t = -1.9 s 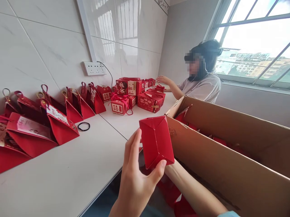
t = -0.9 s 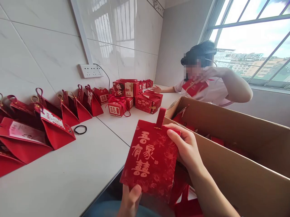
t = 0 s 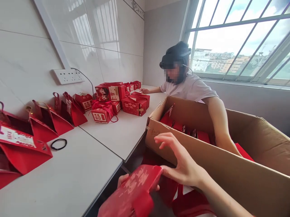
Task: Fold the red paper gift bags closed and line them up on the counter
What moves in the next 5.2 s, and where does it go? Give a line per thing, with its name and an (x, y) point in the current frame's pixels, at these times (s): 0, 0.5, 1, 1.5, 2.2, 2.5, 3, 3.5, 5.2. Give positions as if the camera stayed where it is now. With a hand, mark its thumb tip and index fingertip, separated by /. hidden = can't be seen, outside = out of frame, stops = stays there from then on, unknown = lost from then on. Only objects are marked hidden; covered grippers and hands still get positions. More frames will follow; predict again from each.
red floral gift bag with gold characters and red strap: (132, 194) (184, 148) (207, 128) (217, 99) (210, 112) (209, 113) (210, 113) (191, 118) hidden
right hand: (157, 168)/(154, 145) (203, 139)/(194, 138) (224, 123)/(218, 122) (232, 106)/(229, 103) (221, 115)/(218, 110) (220, 114)/(217, 112) (220, 113)/(218, 113) (195, 116)/(196, 115) unknown

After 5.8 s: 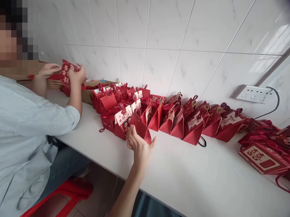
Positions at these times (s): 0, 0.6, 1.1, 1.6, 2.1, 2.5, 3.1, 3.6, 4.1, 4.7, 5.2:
plain red gift bag with clear window: (140, 128) (220, 190) outside outside outside outside outside outside outside outside outside
left hand: (155, 134)/(135, 125) (209, 194)/(217, 174) outside outside/(288, 211) outside/(286, 208) outside outside/(287, 207) (286, 211)/(283, 212) (283, 208)/(289, 215) (281, 208)/(288, 214) (281, 207)/(283, 214)

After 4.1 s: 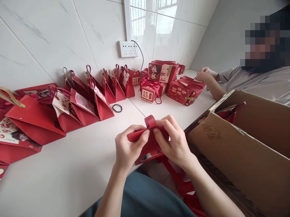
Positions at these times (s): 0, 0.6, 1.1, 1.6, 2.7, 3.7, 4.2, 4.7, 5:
left hand: (146, 130)/(147, 132) (146, 131)/(147, 132) (145, 130)/(146, 134) (145, 130)/(147, 134) (145, 130)/(147, 134) (145, 132)/(148, 135) (150, 132)/(151, 128) (149, 124)/(150, 128) (149, 125)/(149, 128)
right hand: (157, 129)/(152, 128) (151, 123)/(151, 121) (153, 129)/(150, 119) (154, 128)/(152, 130) (150, 124)/(151, 125) (155, 130)/(150, 128) (154, 129)/(152, 131) (157, 129)/(154, 131) (155, 129)/(155, 132)

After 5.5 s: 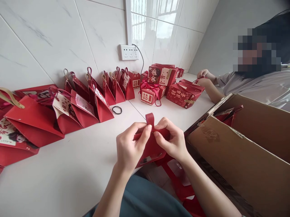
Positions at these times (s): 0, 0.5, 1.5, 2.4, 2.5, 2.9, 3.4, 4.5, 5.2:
plain red gift bag with clear window: (151, 147) (151, 147) (150, 148) (150, 148) (151, 148) (151, 148) (151, 148) (178, 124) (186, 135)
left hand: (149, 126)/(150, 130) (149, 126)/(150, 130) (146, 132)/(147, 133) (147, 133)/(148, 135) (147, 133)/(148, 135) (147, 132)/(149, 131) (139, 149)/(138, 138) (177, 152)/(157, 129) (189, 157)/(164, 132)
right hand: (155, 131)/(156, 133) (155, 131)/(155, 133) (154, 132)/(157, 135) (155, 134)/(153, 133) (155, 133)/(154, 133) (155, 131)/(152, 132) (163, 144)/(158, 135) (195, 126)/(182, 125) (182, 137)/(181, 143)

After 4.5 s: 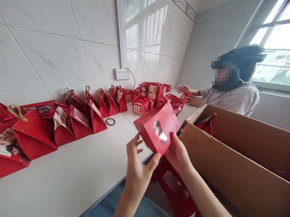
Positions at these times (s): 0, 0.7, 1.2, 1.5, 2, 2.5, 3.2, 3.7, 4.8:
plain red gift bag with clear window: (158, 129) (162, 135) (160, 134) (162, 128) (176, 124) (217, 147) (265, 139) (287, 124) (222, 134)
left hand: (156, 151)/(141, 133) (165, 154)/(142, 132) (161, 157)/(140, 134) (152, 151)/(147, 132) (156, 140)/(155, 133) (190, 158)/(183, 162) (234, 142)/(228, 146) (228, 156)/(216, 143) (231, 157)/(216, 143)
right hand: (170, 129)/(163, 130) (161, 138)/(161, 144) (165, 136)/(159, 138) (174, 138)/(168, 130) (187, 139)/(180, 122) (235, 166)/(219, 156) (284, 166)/(269, 164) outside (218, 134)/(221, 138)

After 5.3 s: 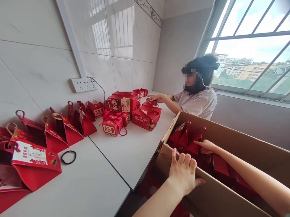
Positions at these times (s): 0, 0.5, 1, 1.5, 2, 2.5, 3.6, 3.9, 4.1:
red patterned gift bag with gold strap: (144, 119) (144, 119) (144, 119) (144, 119) (144, 119) (144, 119) (127, 145) (95, 172) (94, 174)
left hand: (209, 181)/(192, 163) (207, 180)/(192, 162) (207, 181)/(191, 163) (201, 174)/(191, 162) (137, 184)/(145, 166) (101, 187)/(105, 195) (100, 192)/(104, 194) (81, 189)/(64, 176) (84, 184)/(70, 170)
right hand: (191, 139)/(200, 146) (194, 141)/(197, 146) (181, 137)/(186, 143) (195, 166)/(198, 170) (196, 173)/(196, 169) (119, 156)/(119, 160) (128, 129)/(122, 133) (99, 152)/(98, 142) (96, 159)/(103, 144)

